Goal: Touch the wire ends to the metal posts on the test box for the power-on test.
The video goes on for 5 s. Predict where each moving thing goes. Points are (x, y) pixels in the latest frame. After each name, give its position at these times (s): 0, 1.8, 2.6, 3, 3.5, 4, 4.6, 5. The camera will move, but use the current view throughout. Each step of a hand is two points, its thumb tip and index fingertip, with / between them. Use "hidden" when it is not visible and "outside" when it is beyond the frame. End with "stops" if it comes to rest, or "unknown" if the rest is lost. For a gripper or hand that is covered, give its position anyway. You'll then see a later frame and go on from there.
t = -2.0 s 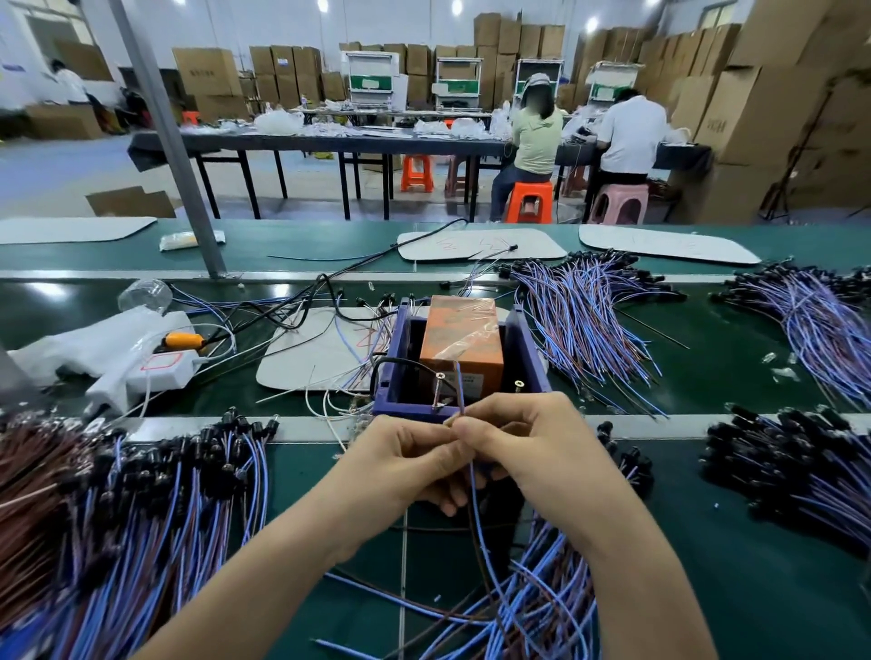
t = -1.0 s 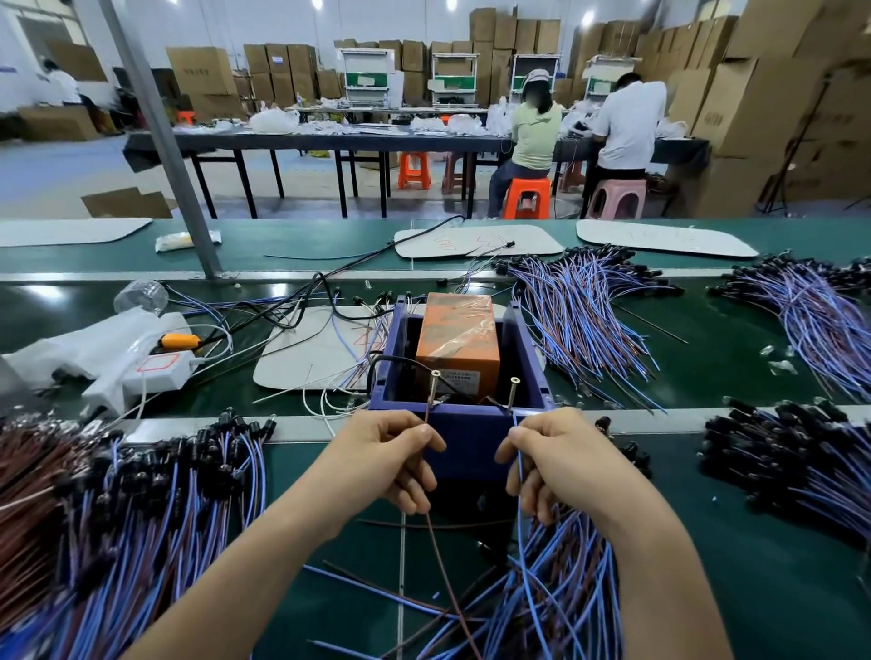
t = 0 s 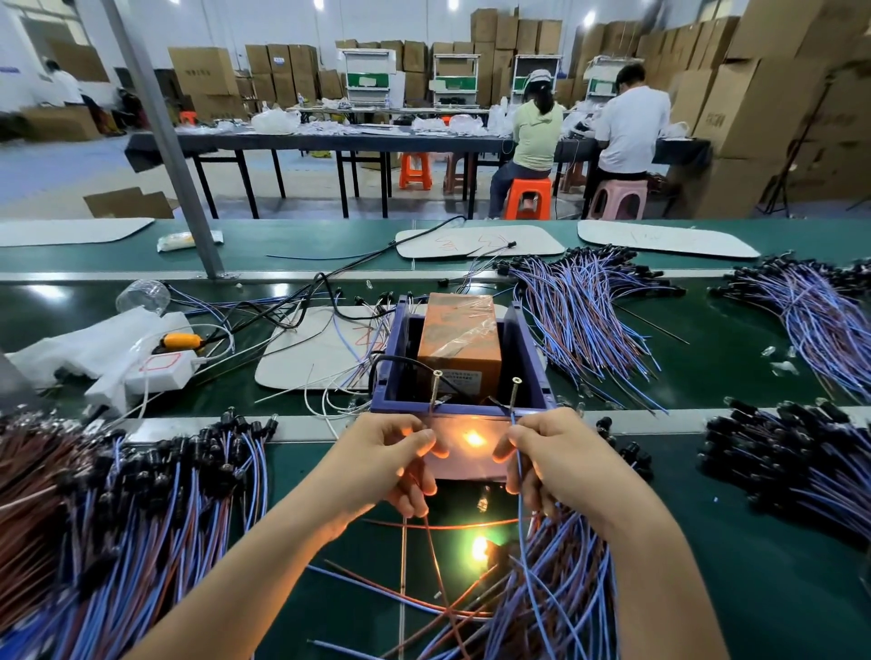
blue and brown lamp wire with black socket: hidden hidden (350, 455) (395, 353) (508, 454) (514, 531) (466, 572) (493, 567)
left hand: (432, 432)/(445, 457) (258, 339)/(290, 352) (315, 340)/(301, 324) (288, 378)/(261, 357) (329, 527)/(315, 502) (378, 465)/(383, 452) (455, 418)/(471, 412) (437, 407)/(456, 412)
right hand: (516, 430)/(496, 461) (620, 476)/(554, 410) (457, 395)/(416, 391) (477, 347)/(402, 347) (696, 347)/(696, 351) (537, 357)/(532, 364) (454, 416)/(457, 436) (530, 426)/(531, 441)

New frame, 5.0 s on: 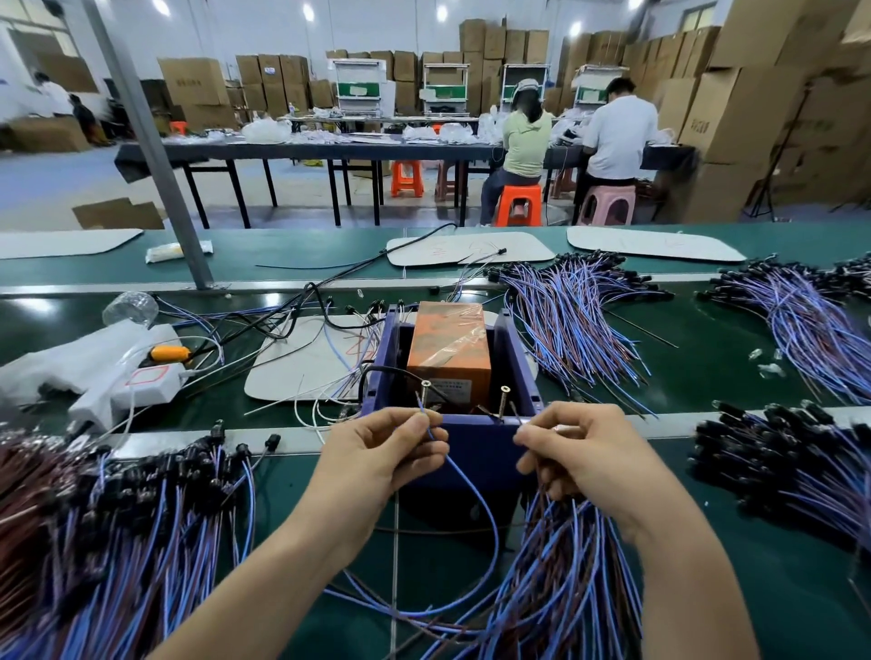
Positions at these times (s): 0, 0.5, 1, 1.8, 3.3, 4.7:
blue and brown lamp wire with black socket: (483, 578) (476, 594) (475, 597) (477, 597) hidden hidden
left hand: (425, 417)/(444, 422) (423, 429)/(438, 433) (423, 431)/(438, 437) (428, 434)/(440, 442) (254, 439)/(242, 428) (358, 528)/(326, 560)
right hand: (518, 434)/(519, 450) (503, 439)/(500, 453) (504, 438)/(502, 452) (503, 441)/(500, 453) (584, 505)/(548, 459) (653, 342)/(627, 367)

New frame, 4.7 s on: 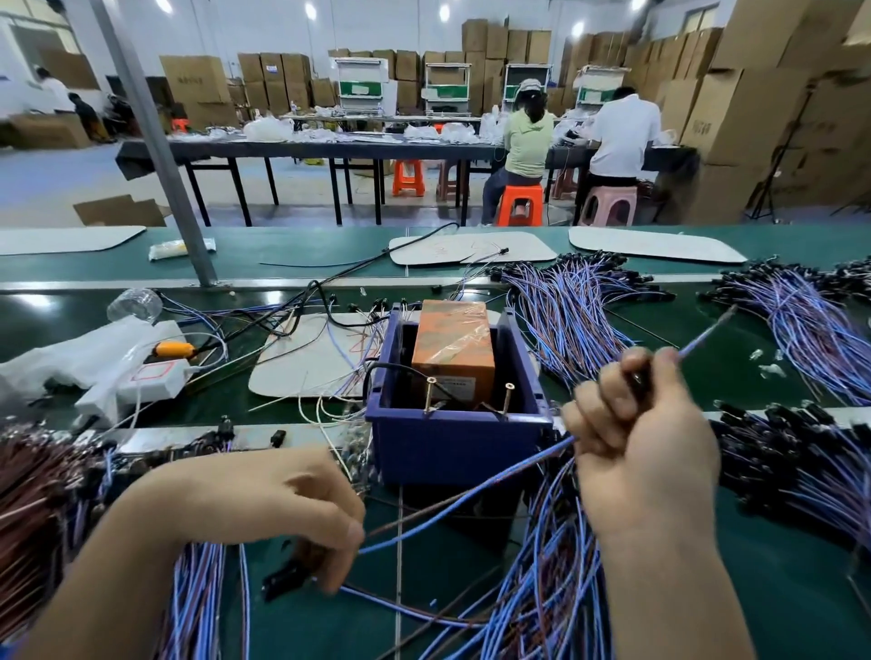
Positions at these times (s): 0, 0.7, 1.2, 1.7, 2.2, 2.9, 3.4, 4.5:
blue and brown lamp wire with black socket: (510, 472) (491, 597) (450, 601) (399, 612) (413, 614) (427, 621) (430, 625) (444, 609)
left hand: (365, 522)/(334, 552) (441, 428)/(461, 433) (417, 406)/(435, 421) (415, 414)/(430, 435) (418, 420)/(431, 441) (430, 425)/(440, 444) (434, 418)/(452, 445) (484, 474)/(506, 462)
right hand: (657, 340)/(632, 365) (444, 422)/(425, 484) (539, 428)/(519, 426) (499, 441)/(485, 470) (504, 441)/(491, 470) (501, 440)/(488, 469) (499, 442)/(488, 471) (474, 400)/(458, 416)

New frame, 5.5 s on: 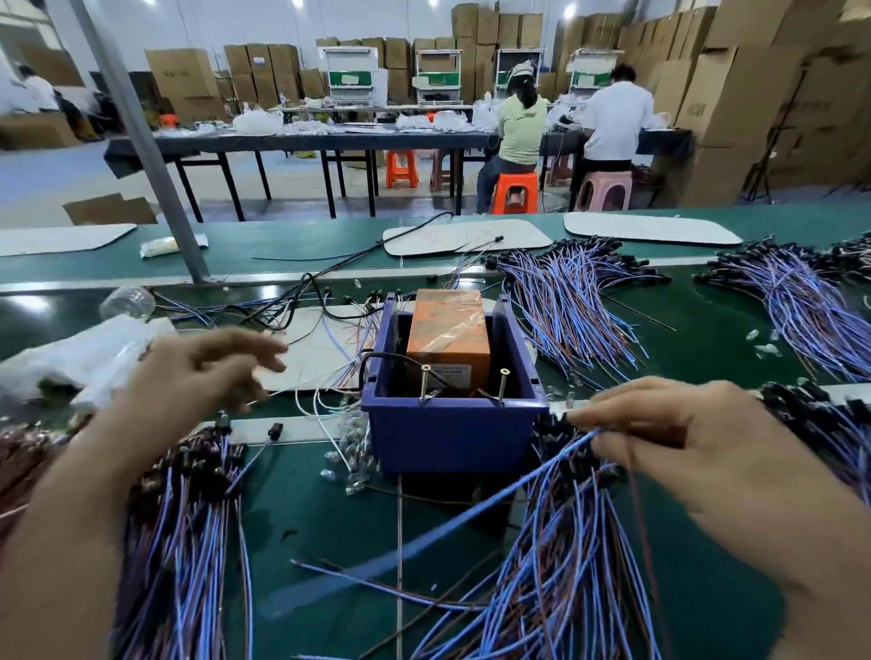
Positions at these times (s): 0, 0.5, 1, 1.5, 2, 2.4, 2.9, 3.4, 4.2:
blue and brown lamp wire with black socket: (240, 479) (252, 478) (450, 463) (498, 491) (494, 549) (492, 545) (492, 567) stops
left hand: (257, 364)/(279, 354) (298, 396)/(308, 387) (376, 513)/(392, 548) (405, 563)/(409, 584) (415, 389)/(441, 385) (412, 388)/(417, 394) (417, 423)/(416, 456) (410, 417)/(413, 450) (406, 415)/(408, 445)
right hand: (583, 456)/(556, 431) (533, 458)/(506, 441) (492, 361)/(446, 364) (632, 300)/(550, 324) (444, 359)/(448, 425) (479, 378)/(457, 389) (523, 406)/(514, 434) (509, 420)/(502, 450) (507, 426)/(503, 460)

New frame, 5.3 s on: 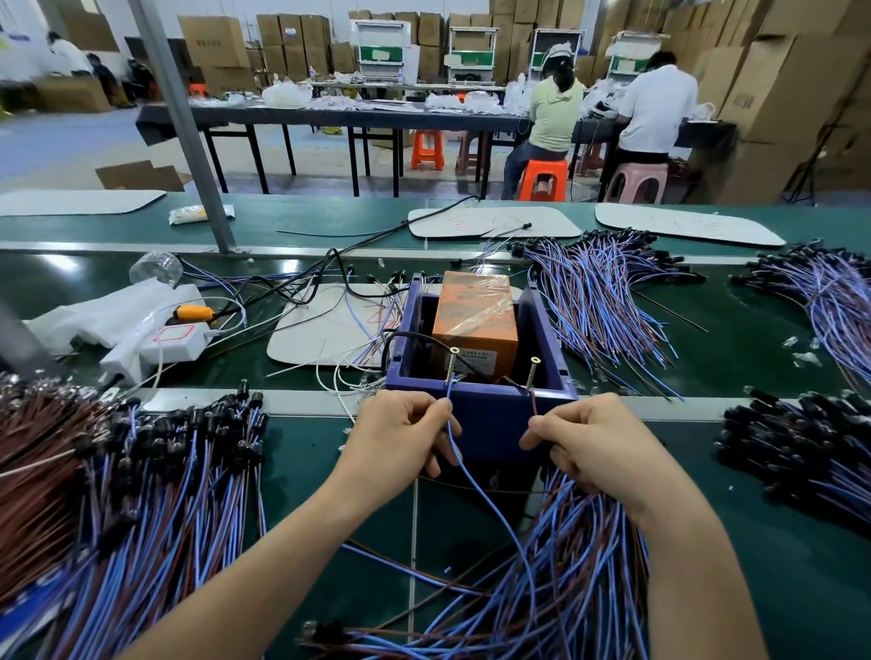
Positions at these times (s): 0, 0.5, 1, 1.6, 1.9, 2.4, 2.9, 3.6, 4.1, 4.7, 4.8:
blue and brown lamp wire with black socket: (527, 569) (526, 570) (527, 573) (531, 573) (528, 570) (516, 570) (506, 568) (503, 561) (506, 564) (589, 443) (631, 373)
left hand: (443, 397)/(457, 438) (443, 397)/(454, 438) (444, 396)/(455, 435) (444, 401)/(460, 440) (437, 401)/(450, 438) (434, 382)/(432, 426) (449, 375)/(451, 359) (444, 370)/(446, 373) (442, 376)/(445, 387) (572, 246)/(610, 231) (555, 170)/(584, 150)
right hand: (529, 420)/(521, 451) (525, 421)/(519, 454) (526, 414)/(515, 447) (533, 411)/(520, 429) (535, 410)/(522, 428) (533, 410)/(521, 426) (532, 407)/(519, 423) (531, 407)/(519, 425) (529, 404)/(517, 427) (522, 369)/(517, 321) (541, 365)/(546, 361)

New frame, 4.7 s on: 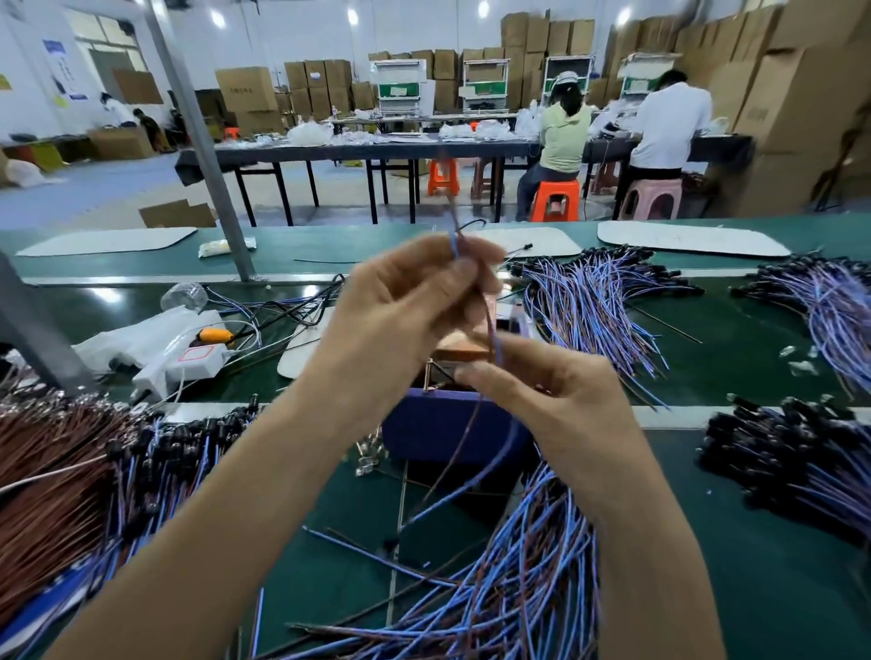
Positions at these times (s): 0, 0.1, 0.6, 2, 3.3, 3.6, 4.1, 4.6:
blue and brown lamp wire with black socket: (506, 429) (532, 368) (483, 524) hidden hidden hidden hidden hidden
blue and brown lamp wire with black socket: hidden hidden hidden hidden hidden hidden (484, 472) (489, 525)
left hand: (481, 266)/(507, 254) (438, 213)/(465, 197) (393, 584)/(416, 600) (270, 478)/(286, 445) unknown
right hand: (455, 369)/(456, 330) (479, 367)/(478, 362) (561, 478)/(550, 463) (575, 406)/(570, 408) unknown

